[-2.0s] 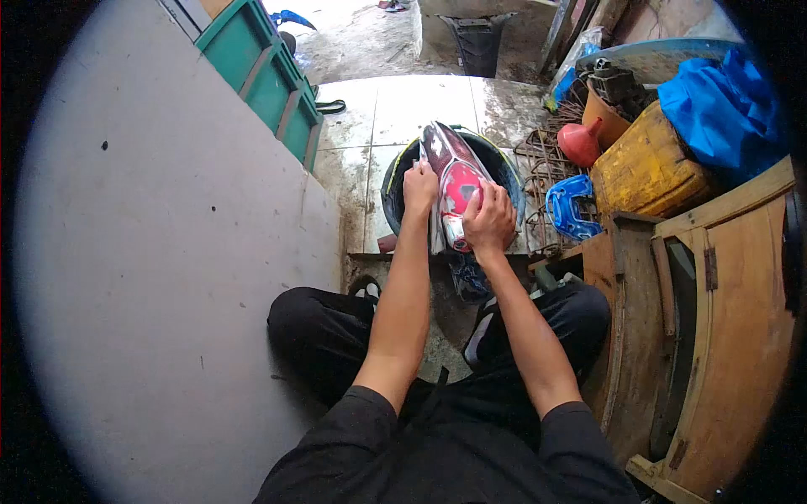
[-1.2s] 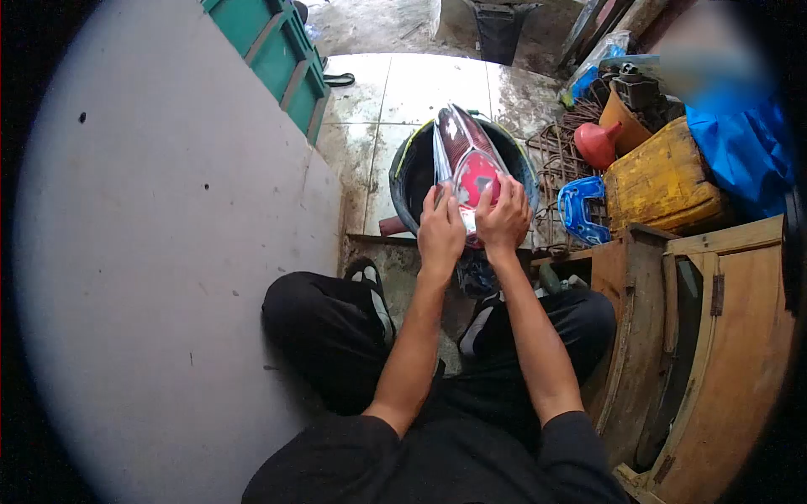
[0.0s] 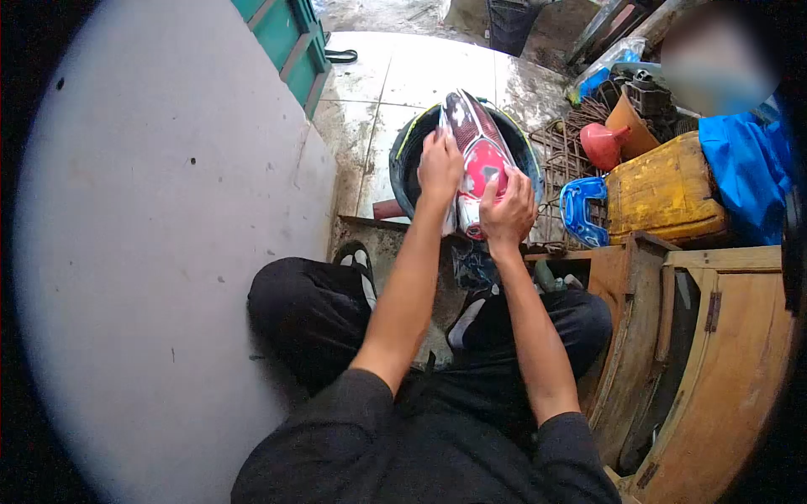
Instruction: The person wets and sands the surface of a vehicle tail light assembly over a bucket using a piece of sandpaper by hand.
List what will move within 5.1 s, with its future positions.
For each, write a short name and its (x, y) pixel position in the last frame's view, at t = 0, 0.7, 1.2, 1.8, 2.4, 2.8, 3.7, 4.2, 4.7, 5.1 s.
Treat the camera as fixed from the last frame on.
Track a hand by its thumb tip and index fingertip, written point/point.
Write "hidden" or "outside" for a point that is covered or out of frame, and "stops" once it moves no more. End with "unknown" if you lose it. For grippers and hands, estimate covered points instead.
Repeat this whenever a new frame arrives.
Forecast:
small piece of sandpaper: (444, 131) (467, 196) (473, 179) (470, 189) (465, 189) (468, 182) (470, 157) (472, 157) (467, 166) (475, 151)
left hand: (449, 135)/(445, 133) (470, 217)/(466, 197) (469, 202)/(470, 181) (472, 207)/(472, 186) (469, 208)/(464, 187) (472, 205)/(466, 184) (471, 179)/(465, 158) (473, 178)/(469, 158) (468, 185)/(464, 162) (478, 170)/(473, 150)

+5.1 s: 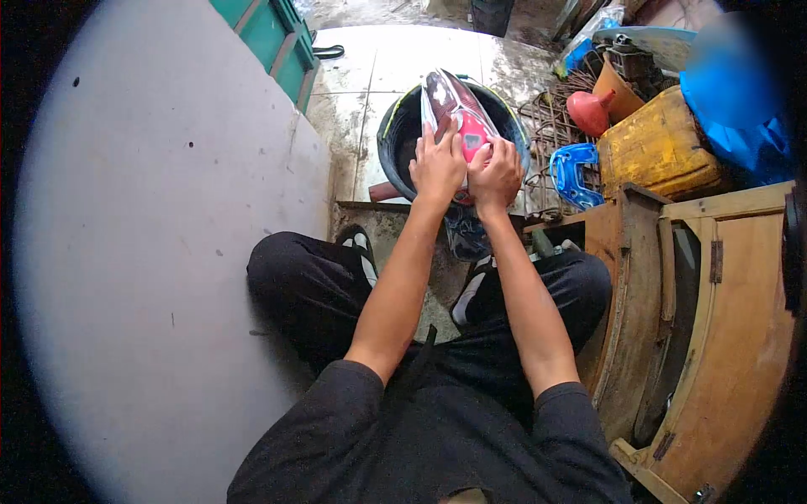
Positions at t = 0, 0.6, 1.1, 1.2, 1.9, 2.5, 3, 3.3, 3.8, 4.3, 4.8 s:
small piece of sandpaper: (454, 121) (449, 140) (448, 151) (450, 142) (450, 142) (451, 139) (454, 130) (451, 147) stops
left hand: (458, 139)/(453, 121) (453, 159)/(449, 140) (452, 166)/(448, 145) (453, 160)/(447, 141) (454, 155)/(449, 137) (458, 158)/(452, 141) (457, 149)/(452, 130) (454, 166)/(449, 146) stops

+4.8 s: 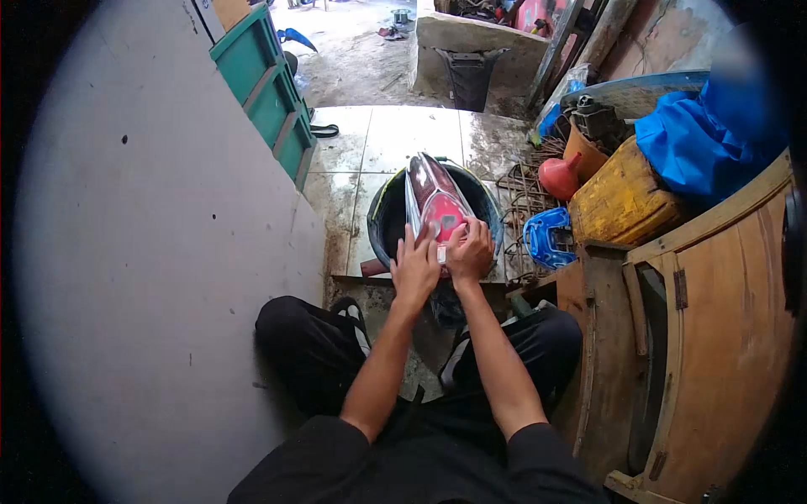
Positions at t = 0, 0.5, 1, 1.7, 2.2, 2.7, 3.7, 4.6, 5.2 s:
small piece of sandpaper: (432, 228) (428, 229) (426, 235) (432, 206) (432, 198) (433, 196) (432, 214) (430, 213) (429, 234)
left hand: (436, 245)/(431, 226) (431, 247)/(428, 228) (428, 246)/(425, 228) (432, 221)/(430, 204) (433, 211)/(430, 196) (435, 209)/(429, 194) (435, 231)/(430, 215) (436, 228)/(427, 214) (432, 251)/(428, 233)

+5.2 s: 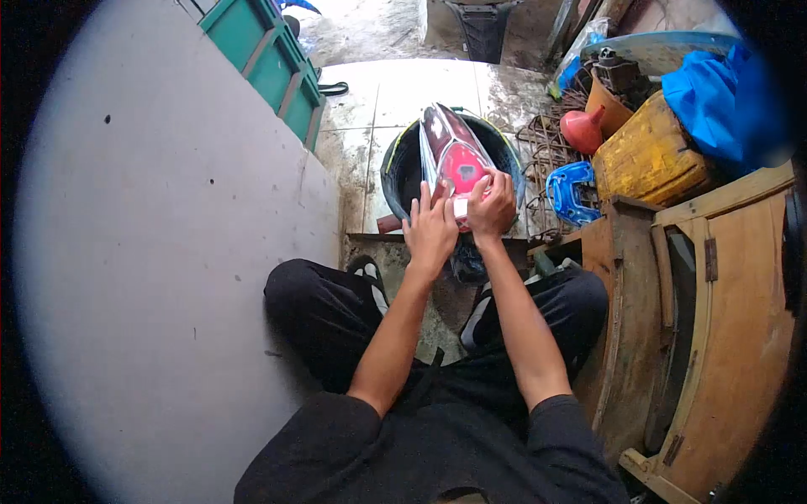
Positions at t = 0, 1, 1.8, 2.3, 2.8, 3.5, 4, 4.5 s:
small piece of sandpaper: (446, 185) (445, 165) (444, 173) (442, 159) (445, 152) (451, 176) (448, 171) (454, 170)
left hand: (450, 204)/(445, 185) (454, 185)/(446, 172) (453, 190)/(444, 180) (453, 179)/(441, 161) (459, 170)/(449, 156) (458, 189)/(453, 173) stops

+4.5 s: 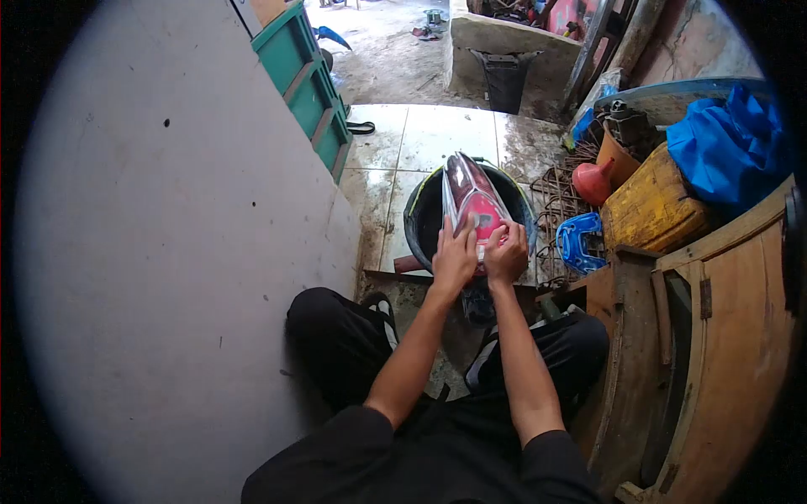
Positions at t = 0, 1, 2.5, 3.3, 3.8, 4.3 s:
small piece of sandpaper: (473, 218) (463, 205) (474, 220) (473, 203) stops
left hand: (475, 235)/(471, 217) (473, 228)/(466, 202) (477, 239)/(469, 218) (478, 220)/(468, 199) stops

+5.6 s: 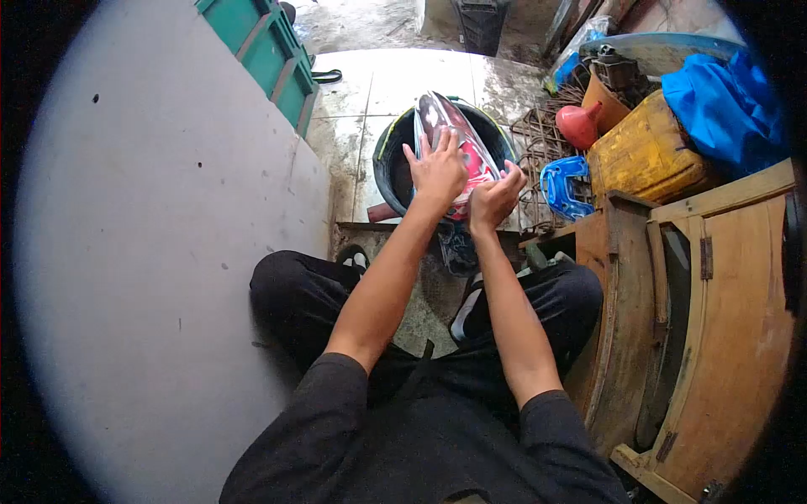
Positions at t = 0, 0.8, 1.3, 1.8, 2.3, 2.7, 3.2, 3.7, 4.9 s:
small piece of sandpaper: (449, 132) (447, 153) (448, 145) (449, 140) (455, 131) (456, 131) (450, 154) (445, 156) (442, 177)
left hand: (459, 158)/(450, 133) (459, 175)/(446, 149) (457, 167)/(446, 141) (458, 162)/(446, 137) (464, 151)/(456, 128) (462, 158)/(455, 135) (458, 176)/(449, 152) (453, 177)/(444, 153) (450, 197)/(442, 176)

